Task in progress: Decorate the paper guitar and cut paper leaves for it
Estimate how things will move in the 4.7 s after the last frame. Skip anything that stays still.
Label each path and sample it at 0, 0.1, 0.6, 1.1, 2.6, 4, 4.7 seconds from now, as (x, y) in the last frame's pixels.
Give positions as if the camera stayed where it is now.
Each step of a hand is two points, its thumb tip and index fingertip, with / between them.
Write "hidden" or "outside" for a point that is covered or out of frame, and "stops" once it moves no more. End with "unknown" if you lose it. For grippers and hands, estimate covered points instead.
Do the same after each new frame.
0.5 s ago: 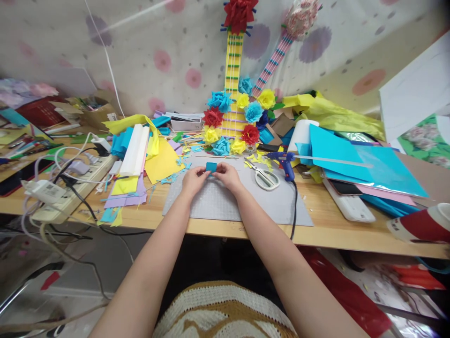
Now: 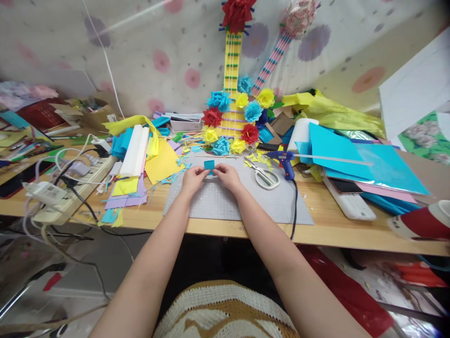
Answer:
small folded blue paper piece: (209, 166) (208, 168) (204, 175) (208, 167) (209, 165) (204, 153) (208, 155)
white-handled scissors: (262, 175) (262, 175) (262, 175) (262, 175) (262, 175) (226, 169) (227, 171)
left hand: (209, 170)/(207, 172) (210, 170)/(208, 169) (205, 166)/(204, 167) (208, 165)/(205, 166) (211, 170)/(207, 172) (207, 156)/(204, 161) (211, 159)/(209, 160)
right hand: (213, 171)/(212, 172) (212, 173)/(211, 174) (208, 176)/(206, 178) (212, 171)/(212, 173) (212, 170)/(212, 171) (219, 173)/(225, 169) (218, 171)/(224, 180)

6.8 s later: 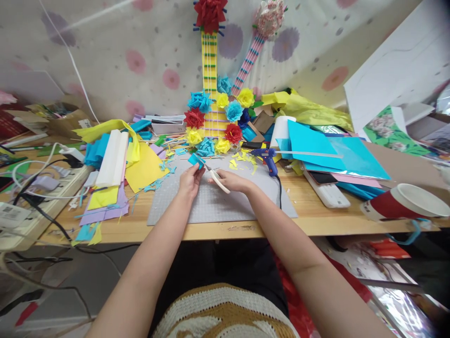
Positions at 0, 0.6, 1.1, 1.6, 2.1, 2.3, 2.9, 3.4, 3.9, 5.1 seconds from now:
small folded blue paper piece: (196, 161) (200, 163) (202, 164) (203, 160) (205, 158) (207, 158) (209, 159) (210, 160) (212, 162) (208, 160)
white-handled scissors: (214, 177) (220, 178) (223, 177) (224, 176) (223, 173) (225, 173) (228, 174) (230, 173) (232, 173) (235, 173)
left hand: (199, 165)/(198, 165) (203, 165)/(201, 168) (206, 166)/(201, 170) (207, 164)/(202, 170) (209, 162)/(204, 167) (210, 161)/(206, 166) (212, 162)/(207, 167) (213, 164)/(208, 170) (214, 165)/(210, 170) (212, 163)/(210, 166)
right hand: (207, 182)/(215, 183) (213, 183)/(218, 183) (217, 184)/(223, 184) (217, 182)/(224, 180) (217, 177)/(223, 177) (217, 176)/(224, 177) (222, 178)/(228, 178) (225, 178)/(230, 180) (227, 179)/(233, 181) (231, 179)/(237, 178)

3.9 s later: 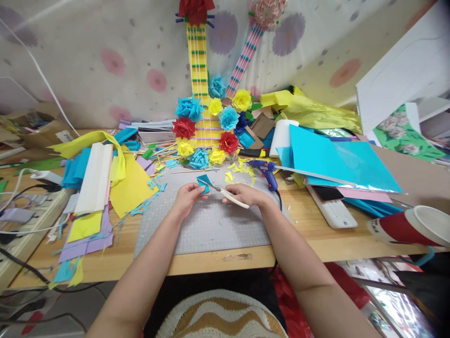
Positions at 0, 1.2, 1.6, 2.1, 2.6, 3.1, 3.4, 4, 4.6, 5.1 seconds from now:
small folded blue paper piece: (204, 183) (200, 179) (201, 179) (207, 190) (204, 184) (198, 182) (189, 178) (191, 180) (193, 182) (195, 183)
white-handled scissors: (227, 193) (231, 193) (226, 181) (220, 188) (226, 176) (224, 179) (218, 191) (216, 192) (218, 193) (224, 193)
left hand: (207, 188)/(202, 191) (204, 185)/(203, 185) (204, 184)/(203, 183) (211, 192)/(211, 185) (207, 184)/(205, 183) (204, 183)/(200, 181) (194, 178)/(191, 176) (197, 180)/(194, 178) (199, 181)/(196, 180) (202, 184)/(197, 182)
right hand: (222, 203)/(228, 201) (226, 203)/(233, 197) (216, 179)/(217, 185) (212, 193)/(212, 190) (213, 184)/(221, 179) (212, 184)/(221, 180) (212, 202)/(221, 195) (208, 202)/(214, 198) (211, 201)/(218, 199) (218, 201)/(224, 200)

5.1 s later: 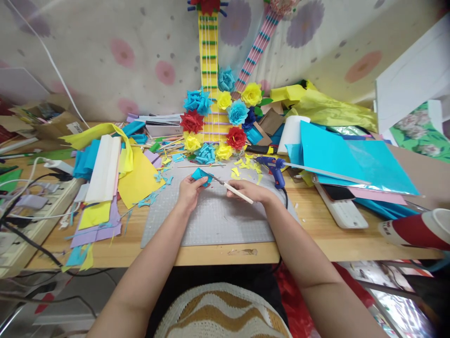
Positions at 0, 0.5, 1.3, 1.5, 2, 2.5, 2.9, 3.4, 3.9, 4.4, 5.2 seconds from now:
small folded blue paper piece: (202, 177) (205, 179) (206, 181) (207, 181) (207, 182) (207, 181) (207, 180) (188, 173) (184, 173) (141, 157) (169, 184)
white-handled scissors: (231, 188) (234, 188) (233, 188) (233, 189) (233, 188) (230, 187) (242, 177) (255, 179) (256, 183) (176, 192) (221, 184)
notched blue paper offcut: hidden hidden hidden hidden hidden hidden (218, 162) (235, 165) (234, 169) (152, 188) (173, 184)
left hand: (209, 178)/(204, 176) (213, 181)/(207, 178) (215, 183)/(211, 180) (215, 184)/(210, 182) (214, 184)/(210, 182) (215, 184)/(210, 182) (210, 181)/(202, 178) (191, 173)/(188, 168) (186, 172)/(182, 166) (147, 159)/(140, 157) (171, 188)/(174, 181)
right hand: (225, 195)/(230, 195) (229, 196)/(236, 196) (227, 196)/(234, 196) (228, 197)/(235, 197) (228, 196)/(236, 196) (224, 195)/(231, 193) (235, 182)/(244, 185) (246, 183)/(255, 190) (246, 187)/(255, 191) (170, 204)/(182, 187) (220, 193)/(225, 181)

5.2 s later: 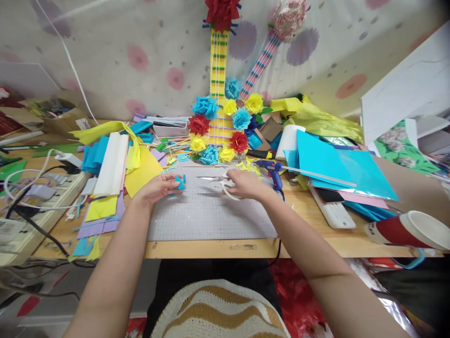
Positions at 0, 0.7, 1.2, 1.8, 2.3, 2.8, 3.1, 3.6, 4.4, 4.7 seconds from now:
small folded blue paper piece: (177, 180) (173, 173) (176, 168) (204, 179) (202, 175) (203, 178) (203, 178) (203, 178) hidden hidden
white-handled scissors: (224, 183) (255, 182) (253, 180) (257, 182) stops
green paper strip: (162, 146) (162, 146) (162, 146) (162, 146) (162, 146) (162, 146) (162, 146) (150, 110) (211, 168) (215, 174)
left hand: (179, 184)/(181, 178) (177, 176)/(173, 169) (180, 171)/(172, 167) (202, 182)/(204, 177) (201, 177)/(201, 168) (165, 149)/(158, 142) (164, 150)/(160, 149) (153, 112)/(156, 111) (215, 155)/(219, 158) (221, 161)/(226, 163)
right hand: (224, 191)/(228, 181) (256, 184)/(262, 179) (254, 181)/(259, 179) (222, 177)/(221, 176) (223, 178)/(224, 176) (229, 174)/(228, 171) (228, 174)/(228, 170) (228, 173)/(228, 170) (218, 175)/(219, 170) (217, 177)/(217, 174)

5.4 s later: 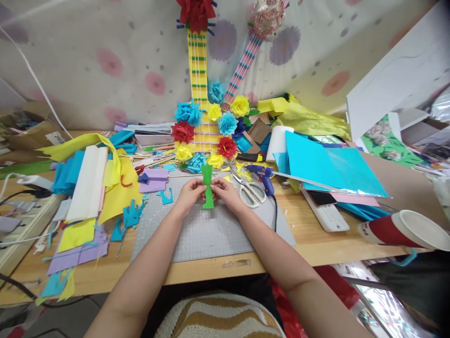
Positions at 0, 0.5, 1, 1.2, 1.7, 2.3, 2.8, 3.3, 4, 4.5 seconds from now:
green paper strip: (207, 187) (206, 185) (208, 178) (209, 178) (204, 182) (203, 184) (208, 183) (215, 190) (213, 190) (214, 186)
left hand: (210, 187)/(206, 186) (207, 185)/(202, 188) (208, 185)/(210, 185) (209, 187)/(210, 187) (208, 183)/(206, 182) (206, 181)/(204, 181) (213, 185)/(212, 185) (217, 191)/(215, 194) (219, 191)/(218, 195) (221, 194)/(219, 193)
right hand: (210, 186)/(212, 186) (211, 193)/(209, 184) (210, 187)/(215, 188) (211, 185)/(216, 187) (209, 189)/(214, 185) (206, 193)/(210, 188) (211, 185)/(215, 180) (218, 181)/(218, 180) (218, 181)/(218, 179) (220, 176)/(222, 175)

